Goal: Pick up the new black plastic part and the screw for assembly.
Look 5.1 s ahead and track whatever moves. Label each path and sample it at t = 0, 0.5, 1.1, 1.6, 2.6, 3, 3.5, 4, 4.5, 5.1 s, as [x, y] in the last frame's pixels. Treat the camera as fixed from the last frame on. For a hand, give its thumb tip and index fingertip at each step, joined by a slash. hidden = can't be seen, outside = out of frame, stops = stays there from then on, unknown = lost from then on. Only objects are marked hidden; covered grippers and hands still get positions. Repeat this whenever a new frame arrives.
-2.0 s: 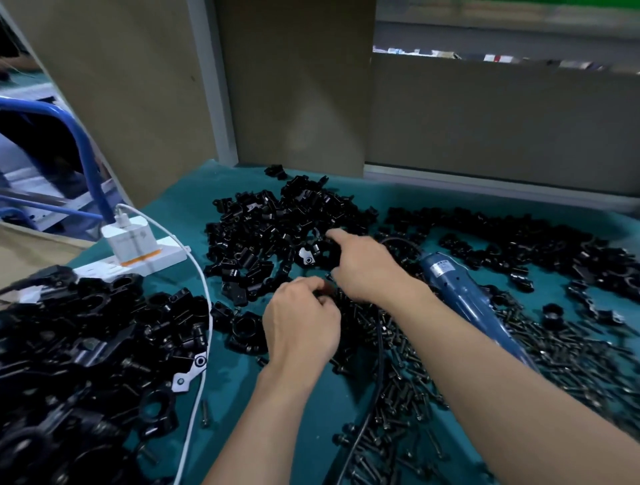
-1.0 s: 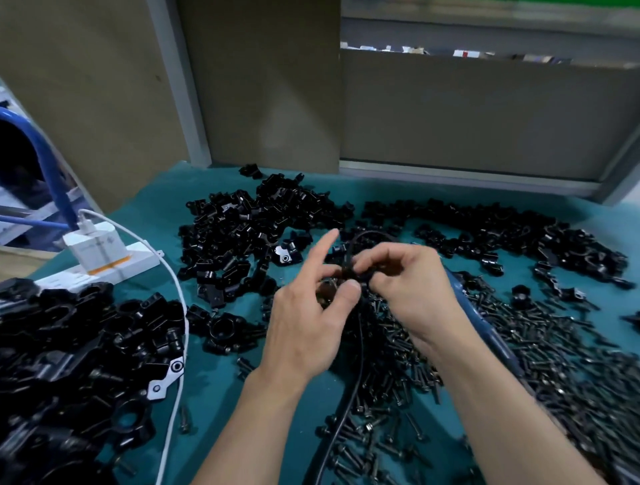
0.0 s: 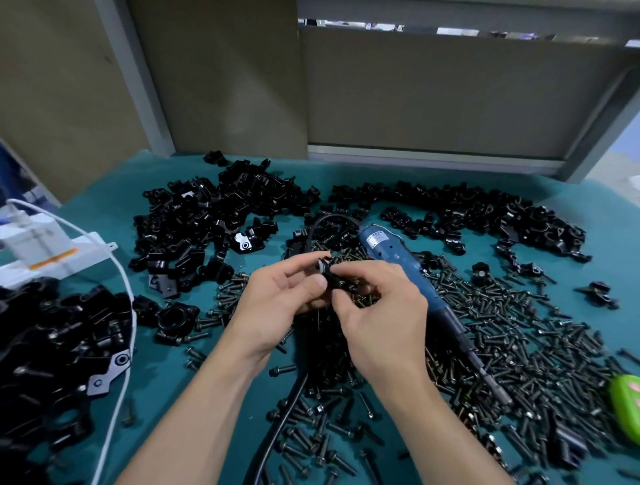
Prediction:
black plastic clamp bracket: [329, 277] [334, 282] [345, 288] [350, 295] [351, 299] [351, 302] [359, 292] [353, 279] [304, 267] [313, 275]
black plastic clamp cap: hidden hidden hidden [431, 241] [367, 289] [362, 300] [368, 292] [362, 284] [311, 273] [321, 280]
left hand: [324, 280]/[331, 253] [335, 302]/[347, 254] [334, 286]/[359, 279] [351, 302]/[375, 283] [347, 341]/[375, 305] [342, 348]/[378, 270] [351, 302]/[371, 273] [359, 284]/[367, 265] [304, 261]/[309, 251] [312, 265]/[320, 258]
right hand: [336, 292]/[331, 267] [332, 291]/[338, 277] [450, 254]/[423, 241] [426, 250]/[422, 228] [371, 310]/[368, 275] [363, 322]/[361, 286] [357, 316]/[360, 276] [354, 305]/[366, 263] [360, 380]/[359, 376] [355, 344]/[349, 348]

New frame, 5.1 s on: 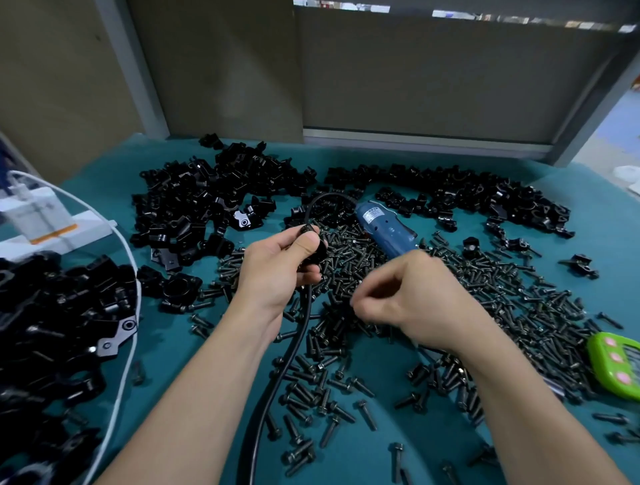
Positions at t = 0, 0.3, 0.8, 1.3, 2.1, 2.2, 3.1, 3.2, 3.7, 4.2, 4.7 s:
black plastic clamp bracket: [313, 246] [329, 255] [342, 256] [342, 262] [342, 262] [342, 262] [344, 259] [343, 259] [340, 262] stops
black plastic clamp cap: [320, 251] [336, 261] [351, 261] [352, 259] [352, 259] [352, 259] [353, 256] [352, 256] [348, 258] [350, 262] [353, 261]
dark metal screw: [353, 303] [361, 255] [362, 253] [359, 257] [362, 260] [361, 260] [359, 257] [359, 257] [356, 259] hidden hidden
left hand: [312, 236]/[319, 230] [331, 250]/[338, 239] [347, 261]/[357, 242] [358, 272]/[370, 245] [353, 271]/[357, 249] [353, 271]/[357, 249] [358, 269]/[366, 250] [355, 268]/[362, 246] [349, 269]/[356, 251] [352, 274]/[367, 256] [353, 275]/[358, 252]
right hand: [354, 307]/[349, 310] [369, 259]/[362, 258] [368, 256]/[367, 249] [358, 251]/[359, 271] [367, 249]/[369, 273] [365, 252]/[369, 275] [363, 255]/[364, 268] [363, 259]/[363, 265] [359, 257]/[362, 273] [359, 257]/[370, 283] [365, 256]/[372, 282]

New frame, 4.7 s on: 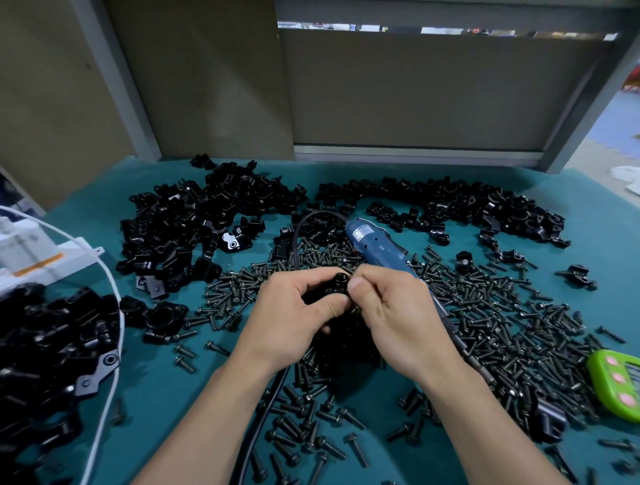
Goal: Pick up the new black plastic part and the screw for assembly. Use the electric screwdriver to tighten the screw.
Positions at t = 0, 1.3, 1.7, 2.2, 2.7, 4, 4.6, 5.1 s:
blue electric screwdriver: [384, 251] [468, 183] [437, 231] [452, 232] [444, 233] [435, 230] [439, 213] [442, 222]
black plastic clamp bracket: [331, 287] [277, 260] [307, 285] [317, 284] [314, 288] [313, 296] [320, 308] [324, 313]
black plastic clamp cap: [341, 283] [284, 253] [317, 280] [328, 281] [324, 284] [323, 299] [330, 310] [336, 317]
dark metal screw: hidden hidden hidden [337, 280] [331, 286] [321, 287] [323, 291] [330, 297]
left hand: [341, 298]/[346, 273] [282, 261]/[273, 243] [325, 286]/[314, 257] [329, 291]/[320, 261] [330, 294]/[327, 265] [322, 323]/[334, 274] [334, 347]/[345, 277] [334, 351]/[355, 328]
right hand: [351, 279]/[359, 306] [450, 187]/[458, 184] [418, 219]/[422, 215] [429, 216]/[440, 216] [421, 221]/[434, 220] [411, 219]/[425, 218] [411, 214]/[426, 193] [427, 217]/[419, 190]

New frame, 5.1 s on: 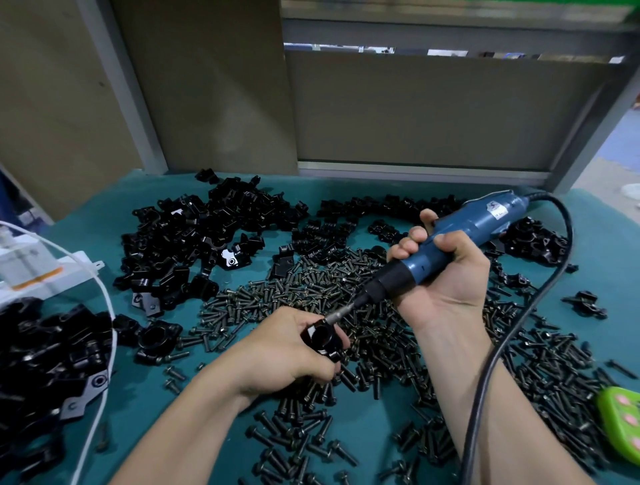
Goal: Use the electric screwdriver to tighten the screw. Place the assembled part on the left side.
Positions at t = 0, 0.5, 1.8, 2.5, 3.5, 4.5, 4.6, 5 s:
blue electric screwdriver: [440, 250] [398, 248] [420, 293] stops
black plastic clamp bracket: [319, 338] [265, 300] [259, 288] [291, 299] [331, 321] [333, 328] [335, 333] [329, 343]
black plastic clamp cap: [331, 342] [276, 290] [267, 283] [301, 299] [345, 322] [346, 329] [348, 334] [342, 344]
dark metal screw: hidden hidden hidden [372, 359] [362, 316] [360, 328] [359, 329] [352, 336]
left hand: [327, 379]/[350, 355] [276, 277]/[285, 281] [283, 286]/[281, 283] [316, 301]/[310, 293] [357, 336]/[348, 305] [363, 352]/[353, 324] [363, 357]/[354, 329] [351, 360]/[349, 332]
right hand: [426, 242]/[419, 213] [385, 239]/[399, 237] [380, 373]/[379, 375] [385, 366]/[368, 361] [358, 323]/[367, 316] [362, 329]/[366, 331] [363, 330]/[361, 336] [357, 330]/[357, 350]

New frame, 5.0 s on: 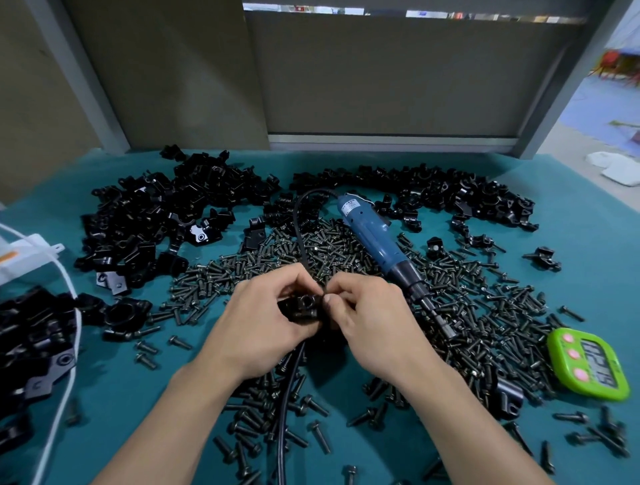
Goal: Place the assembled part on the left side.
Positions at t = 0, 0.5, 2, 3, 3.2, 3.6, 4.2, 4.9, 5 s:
blue electric screwdriver: [387, 252] [387, 252] [387, 252] [378, 240] [391, 231] [385, 188] [394, 219] [415, 221] [414, 222]
black plastic clamp bracket: [300, 307] [306, 303] [299, 306] [266, 274] [252, 258] [260, 273] [279, 290] [294, 296] [294, 296]
black plastic clamp cap: [313, 307] [319, 304] [313, 308] [276, 272] [264, 257] [272, 274] [290, 287] [307, 295] [306, 295]
dark metal screw: [323, 299] [322, 284] [318, 294] hidden hidden hidden hidden [306, 275] [305, 275]
left hand: [323, 322]/[320, 295] [327, 335]/[313, 308] [323, 332]/[317, 307] [299, 273]/[269, 297] [291, 281]/[263, 263] [277, 286]/[258, 299] [287, 296]/[264, 307] [289, 310]/[277, 312] [293, 309]/[278, 314]
right hand: [327, 293]/[328, 312] [327, 286]/[324, 288] [322, 289]/[324, 308] [380, 266]/[394, 238] [388, 253]/[401, 210] [367, 214]/[362, 186] [369, 205]/[378, 194] [393, 196]/[406, 202] [392, 196]/[405, 202]

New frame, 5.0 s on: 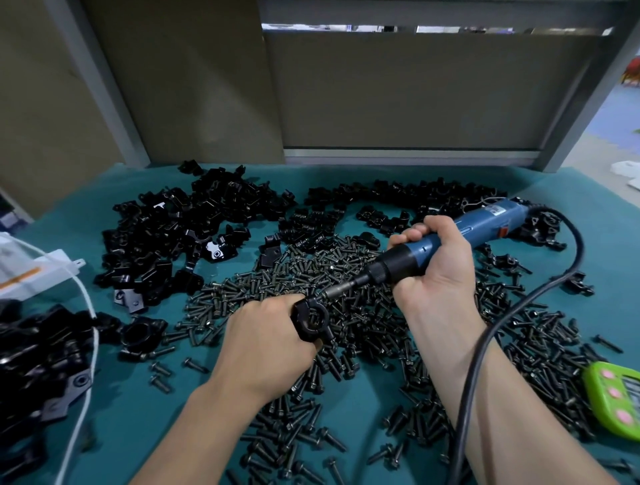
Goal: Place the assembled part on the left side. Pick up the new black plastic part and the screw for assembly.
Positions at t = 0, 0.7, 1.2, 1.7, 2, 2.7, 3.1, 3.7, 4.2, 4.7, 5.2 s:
blue electric screwdriver: [435, 245] [431, 235] [430, 237] [429, 240] [430, 234] [458, 232] [417, 232] [372, 286] stops
black plastic clamp bracket: [309, 319] [305, 322] [306, 323] [307, 322] [306, 323] [284, 307] [248, 279] [280, 278] [295, 313] outside outside
black plastic clamp cap: [322, 318] [318, 320] [318, 321] [319, 320] [319, 320] [296, 306] [259, 271] [295, 274] [303, 296] outside hidden
left hand: [308, 332]/[293, 338] [309, 340]/[291, 347] [307, 342]/[292, 348] [309, 341]/[290, 347] [308, 340]/[289, 346] [294, 358]/[264, 332] [233, 252]/[279, 277] [302, 279]/[298, 258] [283, 303]/[286, 266] outside outside
right hand: [412, 217]/[425, 223] [401, 213]/[417, 217] [400, 213]/[416, 216] [398, 215]/[414, 219] [399, 211]/[416, 213] [430, 208]/[438, 206] [399, 242]/[429, 192] [331, 285]/[315, 254] [290, 305]/[276, 302] outside outside

